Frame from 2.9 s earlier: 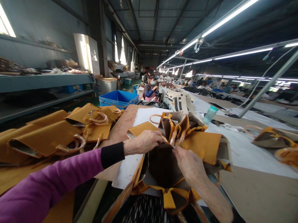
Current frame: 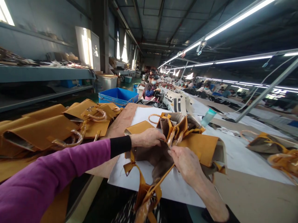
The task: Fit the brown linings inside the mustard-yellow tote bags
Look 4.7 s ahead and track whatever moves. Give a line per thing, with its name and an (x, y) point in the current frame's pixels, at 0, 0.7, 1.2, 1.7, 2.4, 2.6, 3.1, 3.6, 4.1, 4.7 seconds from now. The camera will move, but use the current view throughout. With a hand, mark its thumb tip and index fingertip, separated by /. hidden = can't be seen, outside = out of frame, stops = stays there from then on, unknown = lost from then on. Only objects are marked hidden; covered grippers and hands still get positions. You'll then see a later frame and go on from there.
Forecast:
mustard-yellow tote bag with brown lining: (154, 167) (157, 165) (156, 162) (152, 162) (152, 165) (151, 165) (148, 166) (148, 165) (147, 164) (151, 166)
right hand: (171, 150)/(172, 157) (167, 143)/(166, 146) (166, 140)/(163, 140) (166, 143)/(163, 146) (162, 142)/(162, 148) (155, 140)/(157, 147) (145, 139)/(147, 143) (146, 139)/(149, 144) (139, 137)/(142, 143) (162, 145)/(165, 153)

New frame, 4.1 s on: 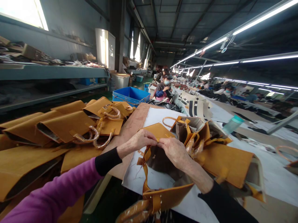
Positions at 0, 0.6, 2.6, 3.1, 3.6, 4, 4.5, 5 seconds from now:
mustard-yellow tote bag with brown lining: (167, 175) (172, 178) (192, 211) (184, 198) (190, 198) (189, 198) stops
left hand: (157, 144)/(158, 147) (160, 145)/(159, 149) (181, 164)/(199, 165) unknown
right hand: (158, 143)/(161, 149) (185, 155)/(188, 165) (223, 205)/(227, 187) (212, 189)/(215, 189) (213, 187)/(216, 189) (214, 183)/(215, 185) (214, 180)/(213, 183) (205, 170)/(202, 170)

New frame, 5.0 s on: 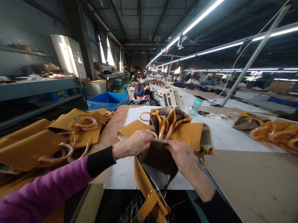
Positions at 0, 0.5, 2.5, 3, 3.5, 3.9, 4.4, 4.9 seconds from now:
mustard-yellow tote bag with brown lining: (156, 170) (153, 169) (173, 172) (172, 171) (167, 170) (175, 174) (173, 172) (170, 171)
right hand: (167, 146)/(166, 147) (159, 141)/(158, 144) (182, 160)/(181, 164) (185, 157)/(182, 157) (188, 163)/(184, 154) (184, 156)/(178, 147) (183, 153)/(179, 152) (181, 153)/(177, 153)

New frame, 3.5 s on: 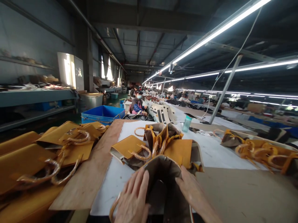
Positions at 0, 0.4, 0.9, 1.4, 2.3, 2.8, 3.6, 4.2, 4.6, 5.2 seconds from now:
mustard-yellow tote bag with brown lining: (159, 186) (166, 190) (165, 188) (162, 187) (163, 186) (165, 189) (161, 181) (160, 181) (159, 185) (156, 186)
left hand: (140, 195)/(148, 171) (139, 172)/(144, 163) (138, 165)/(140, 159) (136, 163)/(139, 161) (137, 167)/(142, 166) (139, 175)/(143, 175) (139, 159)/(140, 158) (143, 155)/(144, 157) (158, 156)/(160, 156) (160, 157)/(159, 158)
right hand: (179, 179)/(176, 170) (175, 171)/(169, 162) (174, 168)/(170, 168) (172, 168)/(169, 169) (172, 166)/(170, 167) (172, 165)/(170, 167) (168, 161)/(166, 161) (167, 161)/(168, 166) (166, 160)/(168, 166) (164, 157)/(163, 160)

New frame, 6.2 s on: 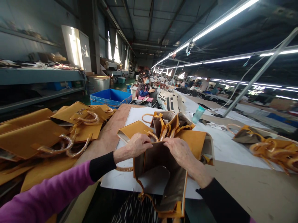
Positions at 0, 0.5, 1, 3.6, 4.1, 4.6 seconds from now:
mustard-yellow tote bag with brown lining: (162, 173) (164, 174) (162, 172) (21, 118) stops
mustard-yellow tote bag with brown lining: (136, 131) (136, 131) (136, 131) (132, 135) (140, 148) (153, 169)
left hand: (151, 145)/(150, 148) (152, 147)/(150, 151) (145, 148)/(144, 155) (122, 140)/(123, 138) (114, 142)/(109, 132) (139, 149)/(141, 129)
right hand: (166, 143)/(165, 145) (159, 143)/(158, 147) (169, 144)/(171, 150) (143, 148)/(142, 142) unknown

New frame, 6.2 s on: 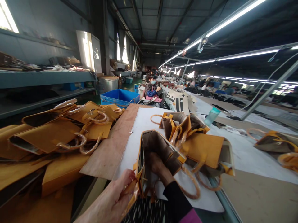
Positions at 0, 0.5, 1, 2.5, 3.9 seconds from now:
mustard-yellow tote bag with brown lining: (158, 162) (156, 166) (154, 169) (162, 167) (160, 165)

